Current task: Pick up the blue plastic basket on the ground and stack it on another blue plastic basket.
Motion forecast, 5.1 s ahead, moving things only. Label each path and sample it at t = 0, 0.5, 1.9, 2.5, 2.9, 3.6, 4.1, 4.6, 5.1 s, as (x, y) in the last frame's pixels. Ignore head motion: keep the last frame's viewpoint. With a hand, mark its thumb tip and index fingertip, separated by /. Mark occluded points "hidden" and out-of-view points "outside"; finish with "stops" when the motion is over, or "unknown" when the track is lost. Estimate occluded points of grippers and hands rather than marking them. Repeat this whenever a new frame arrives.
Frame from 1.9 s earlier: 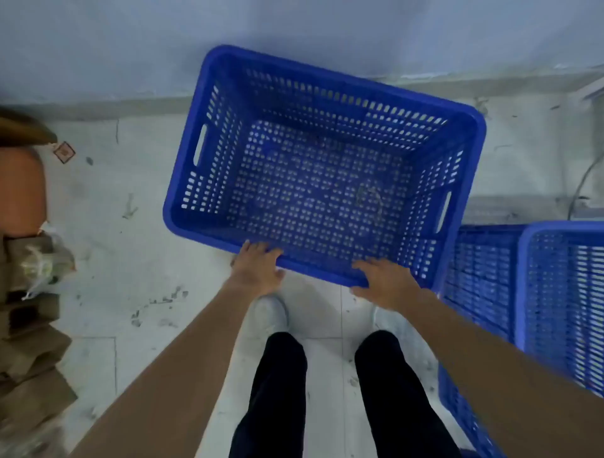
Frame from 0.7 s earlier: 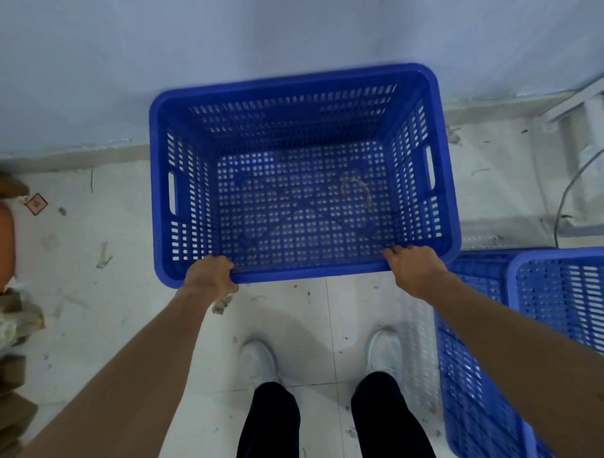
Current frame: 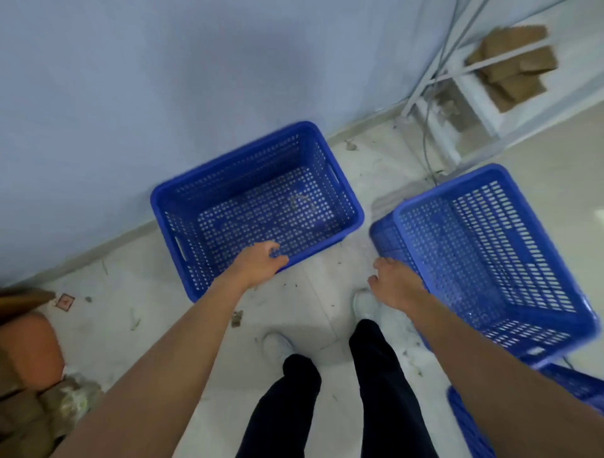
lighter blue plastic basket: (486, 264) (486, 264) (433, 274) (425, 274) (424, 273) (450, 291) (449, 266) (362, 226) (294, 219)
left hand: (287, 257)/(277, 244) (461, 318)/(435, 298) (443, 294)/(430, 295) (438, 296)/(432, 293) (432, 297)/(428, 292) (456, 314)/(445, 299) (457, 351)/(450, 331) (315, 359)/(302, 340) (246, 351)/(249, 345)
right hand: (373, 275)/(378, 266) (510, 341)/(510, 333) (549, 289)/(554, 276) (556, 276)/(567, 266) (564, 270)/(565, 261) outside outside (544, 95)/(548, 92) (307, 64)/(310, 59)

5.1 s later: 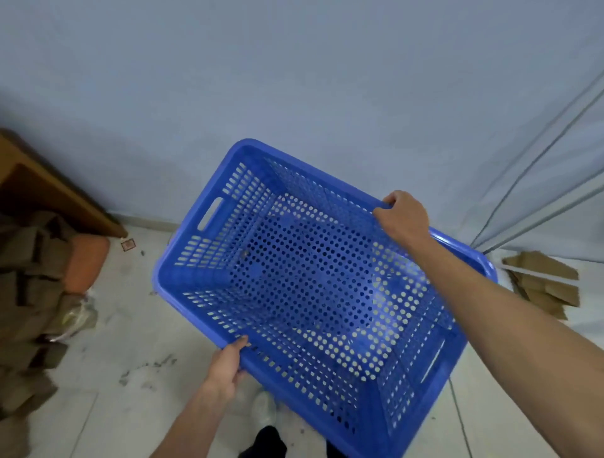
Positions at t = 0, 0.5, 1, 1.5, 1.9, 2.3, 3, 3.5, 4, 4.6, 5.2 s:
lighter blue plastic basket: (321, 288) (299, 261) (304, 261) (306, 260) (301, 253) (296, 251) (300, 252) (308, 244) (309, 242) (316, 244) (314, 244)
left hand: (248, 340)/(250, 340) (251, 333)/(250, 331) (276, 324)/(272, 319) (279, 304)/(275, 304) (280, 290)/(281, 303) (270, 298)/(256, 318) (233, 301)/(245, 290) (241, 295)/(251, 284) (244, 294)/(251, 287) (280, 310)/(265, 284) (271, 295)/(269, 285)
right hand: (379, 211)/(382, 210) (326, 182)/(331, 181) (322, 186)/(325, 181) (328, 204)/(328, 187) (321, 244)/(311, 227) (321, 265)/(315, 243) (345, 315)/(338, 304) (354, 308)/(347, 295) (351, 310)/(346, 297) (352, 304)/(358, 297) (332, 301)/(331, 298)

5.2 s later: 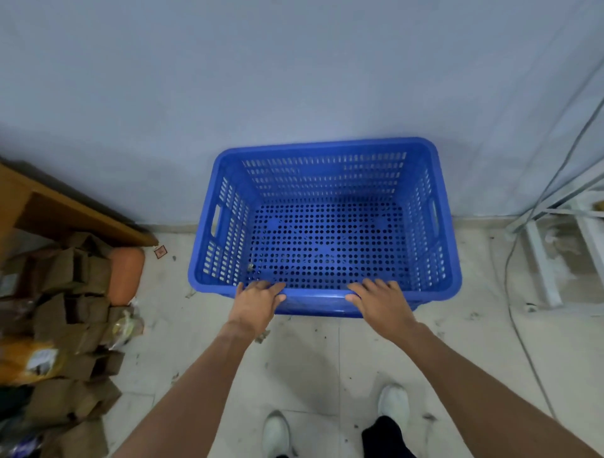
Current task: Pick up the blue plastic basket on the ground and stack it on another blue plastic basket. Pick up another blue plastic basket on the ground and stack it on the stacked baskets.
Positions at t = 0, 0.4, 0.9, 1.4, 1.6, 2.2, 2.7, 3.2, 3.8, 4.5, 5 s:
lighter blue plastic basket: (324, 227) (332, 214) stops
left hand: (280, 294)/(279, 281) (279, 297)/(282, 275) (371, 393)/(371, 365) outside outside outside outside outside outside outside outside
right hand: (355, 293)/(355, 288) (353, 295)/(363, 284) outside/(476, 441) unknown

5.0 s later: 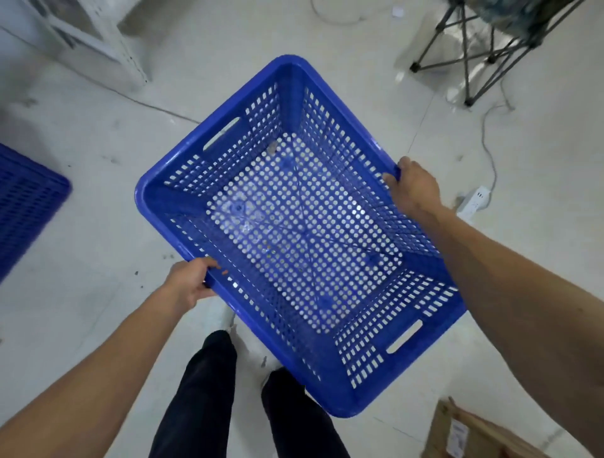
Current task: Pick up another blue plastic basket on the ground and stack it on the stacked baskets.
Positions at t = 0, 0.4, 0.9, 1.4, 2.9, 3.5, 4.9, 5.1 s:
dark blue plastic basket: (307, 236) (191, 187) outside hidden hidden hidden outside hidden
left hand: (216, 264)/(216, 261) outside outside unknown
right hand: (388, 171)/(400, 174) (263, 48)/(290, 49) unknown

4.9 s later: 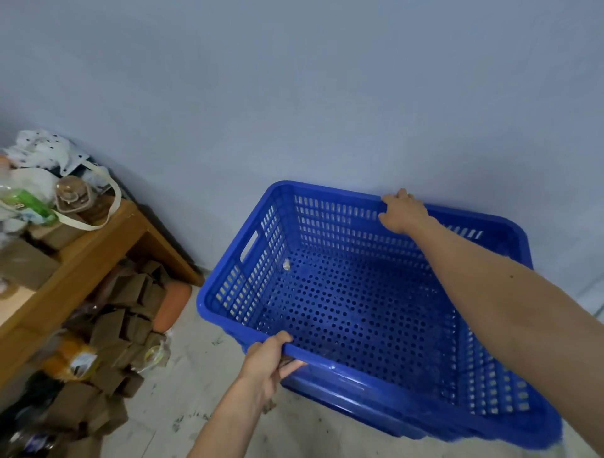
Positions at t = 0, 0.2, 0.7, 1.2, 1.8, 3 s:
dark blue plastic basket: (370, 310) (368, 305) (359, 301) (344, 315) (357, 304) (359, 301)
left hand: (291, 339)/(291, 344) (292, 339)/(293, 344) (299, 329)/(299, 357) (305, 350)/(307, 367) (284, 350)/(281, 323) (274, 338)/(275, 322)
right hand: (382, 214)/(385, 198) (381, 232)/(382, 213) (372, 310)/(376, 299) (378, 390)/(395, 384) (383, 383)/(407, 385) (386, 383)/(412, 382)

